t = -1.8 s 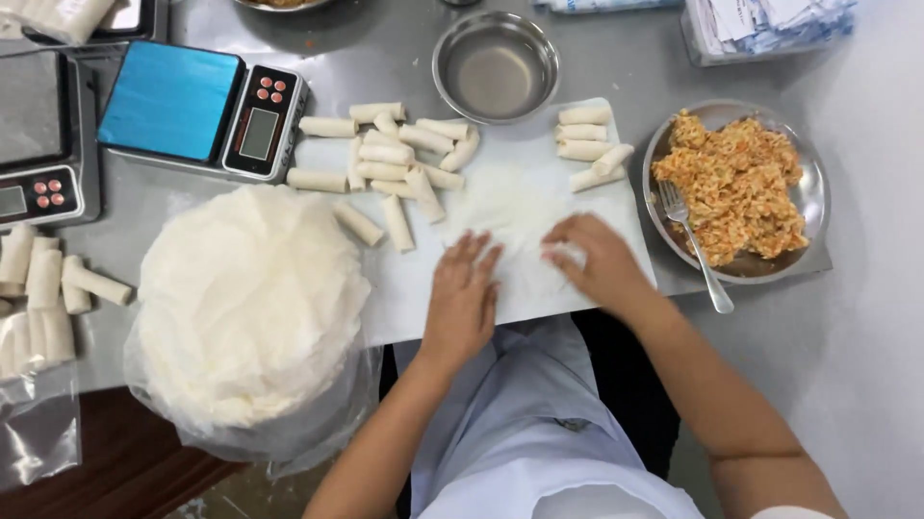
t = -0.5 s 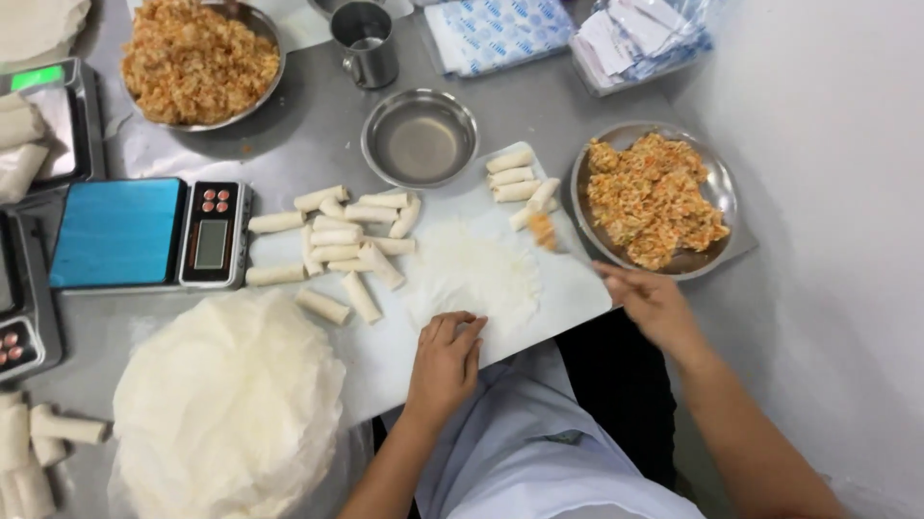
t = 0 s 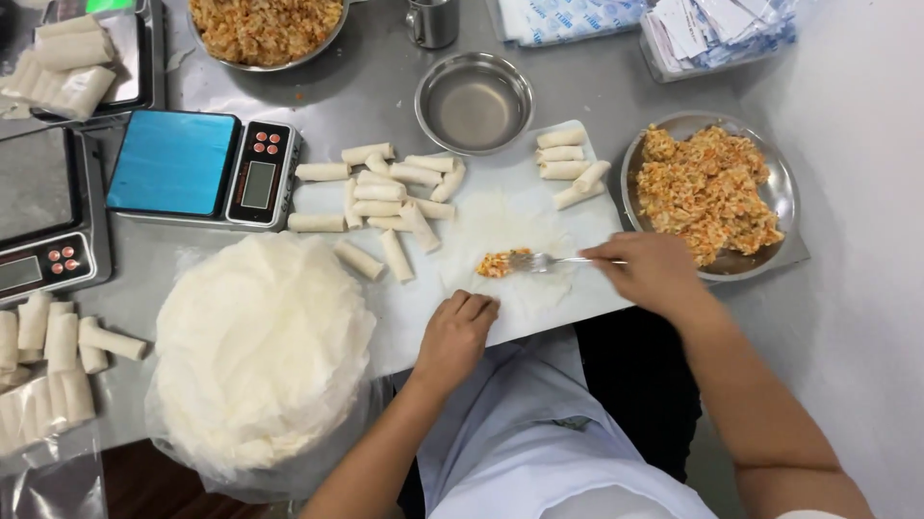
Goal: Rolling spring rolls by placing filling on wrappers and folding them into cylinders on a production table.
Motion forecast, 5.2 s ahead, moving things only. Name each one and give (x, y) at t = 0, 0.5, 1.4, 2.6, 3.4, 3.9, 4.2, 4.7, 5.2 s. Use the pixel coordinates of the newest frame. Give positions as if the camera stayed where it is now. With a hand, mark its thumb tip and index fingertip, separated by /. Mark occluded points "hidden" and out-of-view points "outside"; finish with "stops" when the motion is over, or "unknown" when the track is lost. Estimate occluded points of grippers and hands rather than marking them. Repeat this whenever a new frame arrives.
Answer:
metal fork: (560, 261) (671, 246) stops
white spring roll wrapper: (505, 252) (509, 230) (503, 228) (504, 274) (513, 281) (522, 268) (511, 265) (496, 262) (501, 256)
portion of orange filling: (500, 264) (511, 245) (493, 237) (508, 284) (519, 278) (525, 274) (511, 275) hidden hidden
left hand: (489, 313)/(496, 307) (479, 229)/(483, 212) (445, 251)/(460, 220) (454, 299)/(455, 275) (507, 313)/(517, 292) (492, 308)/(503, 273) (476, 305)/(478, 271) (481, 294)/(490, 279) (516, 308)/(508, 267)
right hand: (594, 261)/(584, 257) (533, 272)/(531, 235) (529, 253)/(533, 220) (547, 285)/(548, 279) (527, 302)/(529, 287) (552, 271)/(575, 283) (549, 271)/(571, 290) (520, 301)/(511, 278) (485, 152)/(488, 141)

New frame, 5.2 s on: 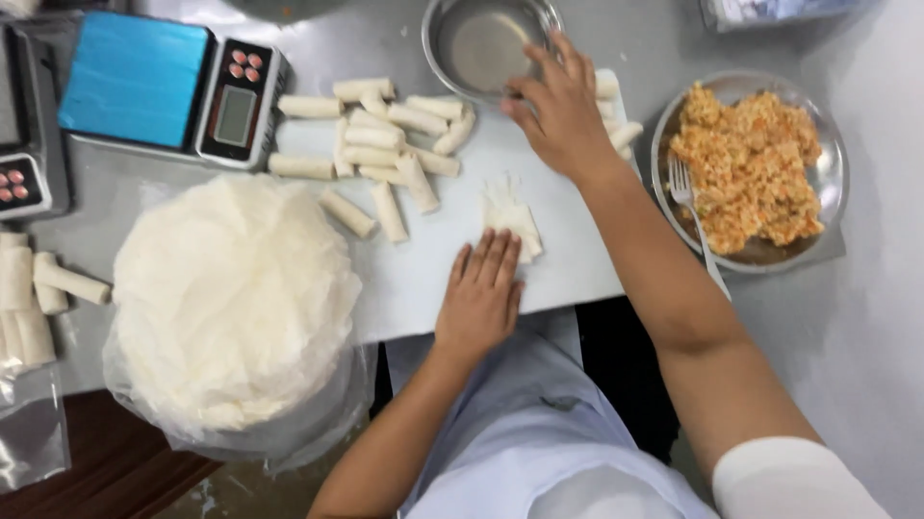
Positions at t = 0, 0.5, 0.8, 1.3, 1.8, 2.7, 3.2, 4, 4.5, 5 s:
white spring roll wrapper: hidden hidden hidden hidden hidden hidden (214, 295) (192, 255) (175, 255) (403, 279)
left hand: (519, 284)/(516, 237) (519, 279)/(518, 235) (520, 286)/(507, 233) (499, 241)/(504, 217) (486, 212)/(495, 207) (493, 225)/(491, 178) (295, 306)/(293, 298) (10, 275)/(45, 277) (6, 285)/outside (321, 239)/(337, 214)
right hand: (503, 101)/(508, 89) (503, 225)/(488, 165) (533, 254)/(508, 185) (526, 235)/(521, 215) (520, 205)/(520, 197) (506, 256)/(513, 184) (345, 268)/(330, 212) (257, 217)/(260, 204) (264, 185)/(290, 194) (411, 240)/(400, 221)

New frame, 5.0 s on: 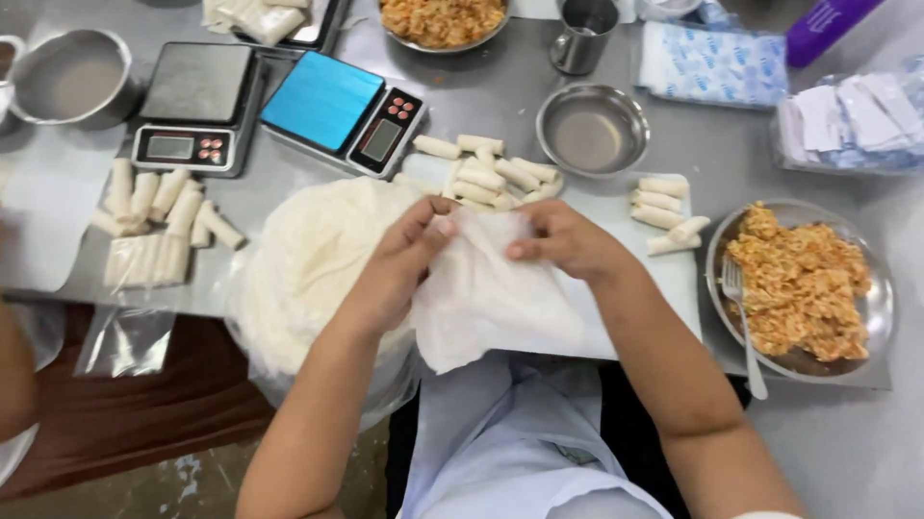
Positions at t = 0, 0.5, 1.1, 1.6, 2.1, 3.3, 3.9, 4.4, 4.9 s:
metal fork: (744, 324) (744, 324) (774, 320) (680, 300) (718, 303) (757, 314) stops
white spring roll wrapper: (488, 285) (586, 291) (590, 286) (590, 286) (590, 286) (598, 268) (602, 269) (592, 256) (596, 250)
portion of orange filling: hidden hidden hidden (653, 273) (593, 300) (609, 284) (603, 283) hidden hidden
left hand: (448, 230)/(462, 218) (525, 304)/(543, 305) (573, 338)/(589, 330) (558, 339)/(574, 335) (567, 338)/(574, 335) (571, 298)/(599, 274) (565, 300)/(587, 281) (575, 306)/(588, 286) (591, 322)/(594, 271)
right hand: (506, 254)/(500, 239) (615, 365)/(610, 345) (784, 376)/(775, 347) (701, 335)/(689, 342) (739, 335)/(730, 335) (598, 320)/(623, 269) (620, 292)/(653, 312) (601, 299)/(591, 285) (588, 173)/(593, 169)

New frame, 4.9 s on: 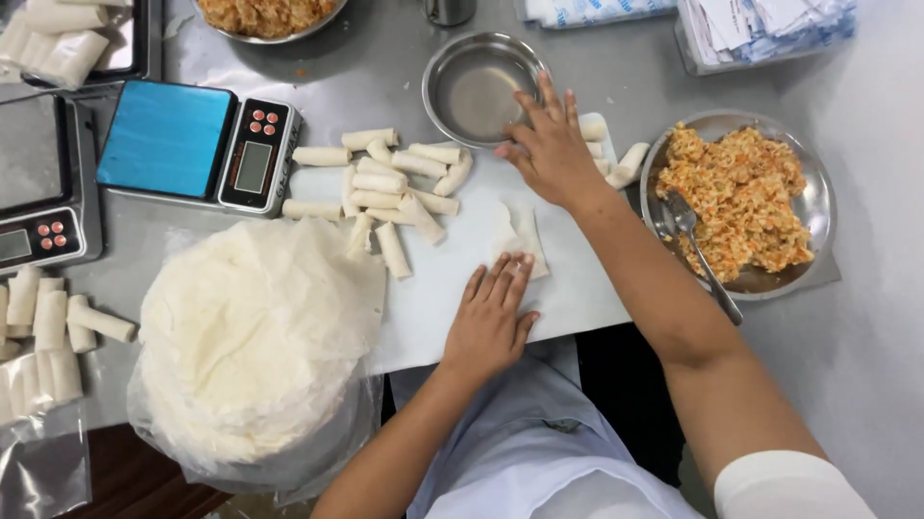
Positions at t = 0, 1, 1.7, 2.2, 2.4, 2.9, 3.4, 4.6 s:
metal fork: (700, 255) (700, 255) (700, 255) (700, 255) (700, 255) (700, 255) (700, 255) (680, 257)
white spring roll wrapper: (520, 242) (520, 236) (519, 228) (517, 221) (522, 228) (409, 97) stops
white spring roll wrapper: (310, 288) (310, 288) (310, 288) (310, 288) (310, 288) (304, 294) (535, 256) (545, 261)
left hand: (538, 313)/(528, 258) (506, 276)/(523, 259) (495, 250)/(508, 233) (504, 239)/(499, 199) (501, 240)/(506, 223) (389, 319)/(400, 299) (482, 245)/(480, 222) (565, 341)/(578, 326)
right hand: (496, 148)/(502, 138) (535, 267)/(534, 252) (527, 247)/(524, 225) (523, 237)/(527, 201) (527, 237)/(519, 219) (427, 330)/(388, 194) (577, 239)/(585, 208) (655, 249)/(668, 244)

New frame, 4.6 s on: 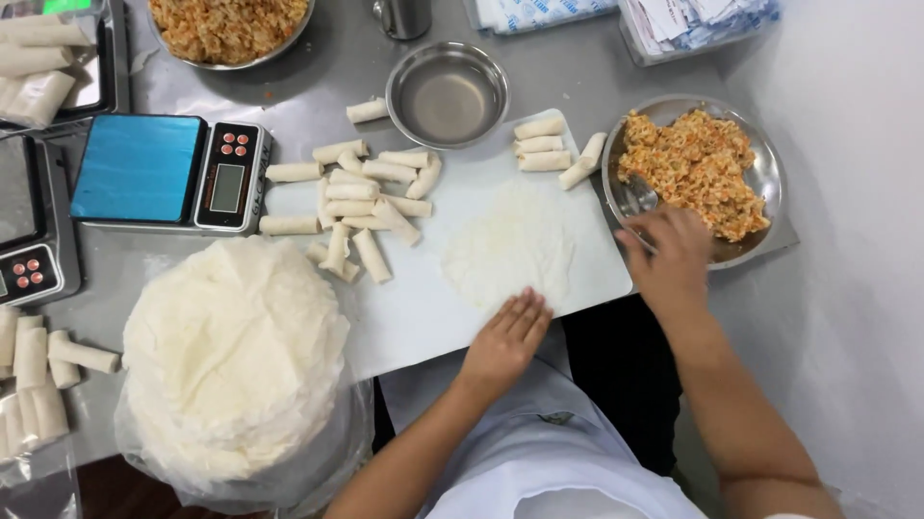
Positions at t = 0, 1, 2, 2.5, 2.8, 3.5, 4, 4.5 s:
metal fork: (640, 235) (669, 255) (659, 230) stops
white spring roll wrapper: (511, 248) (511, 248) (533, 236) (522, 237) (502, 238) (506, 226) (506, 231) (513, 235)
portion of orange filling: hidden (630, 230) (534, 255) (526, 250) (498, 263) hidden hidden hidden
left hand: (541, 327)/(551, 311) (515, 318)/(522, 298) (502, 273)/(522, 250) (493, 277)/(512, 252) (477, 277)/(484, 265) (528, 307)/(526, 258) (531, 314)/(531, 261) (499, 267)/(516, 262)
right hand: (614, 229)/(625, 223) (700, 277)/(683, 267) (558, 277)/(564, 243) (543, 249)/(558, 253) (527, 261)/(516, 255) (499, 149)/(488, 128) (510, 249)/(485, 194) (531, 257)/(529, 251)

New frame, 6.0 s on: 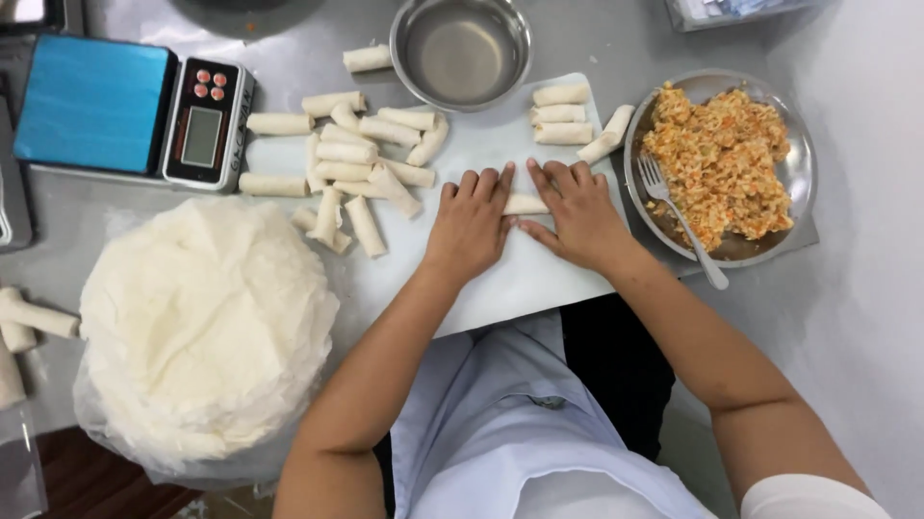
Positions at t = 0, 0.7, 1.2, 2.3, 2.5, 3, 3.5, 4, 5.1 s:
metal fork: (680, 219) (680, 219) (680, 219) (707, 238) (703, 241) (718, 236) (552, 262) (704, 226) (685, 237)
white spring roll wrapper: (525, 203) (406, 113) stops
white spring roll wrapper: hidden (222, 303) (315, 280) (510, 243) (506, 243) (506, 243) (506, 243) (506, 243) (515, 218)
portion of orange filling: hidden hidden hidden hidden hidden (694, 225) (517, 265) (515, 269) hidden
left hand: (513, 219)/(510, 170) (246, 313)/(250, 304) (224, 239)/(251, 233) (508, 299)/(487, 306) (518, 300)/(525, 279) (494, 312)/(509, 298) (493, 310)/(503, 304) (497, 304)/(495, 309) (509, 248)/(529, 215)
right hand: (521, 225)/(527, 167) (317, 296)/(300, 264) (411, 231)/(351, 213) (729, 274)/(729, 268) (726, 289)/(713, 263) (742, 289)/(726, 253) (606, 280)/(572, 268) (735, 260)/(718, 247) (541, 263)/(551, 203)

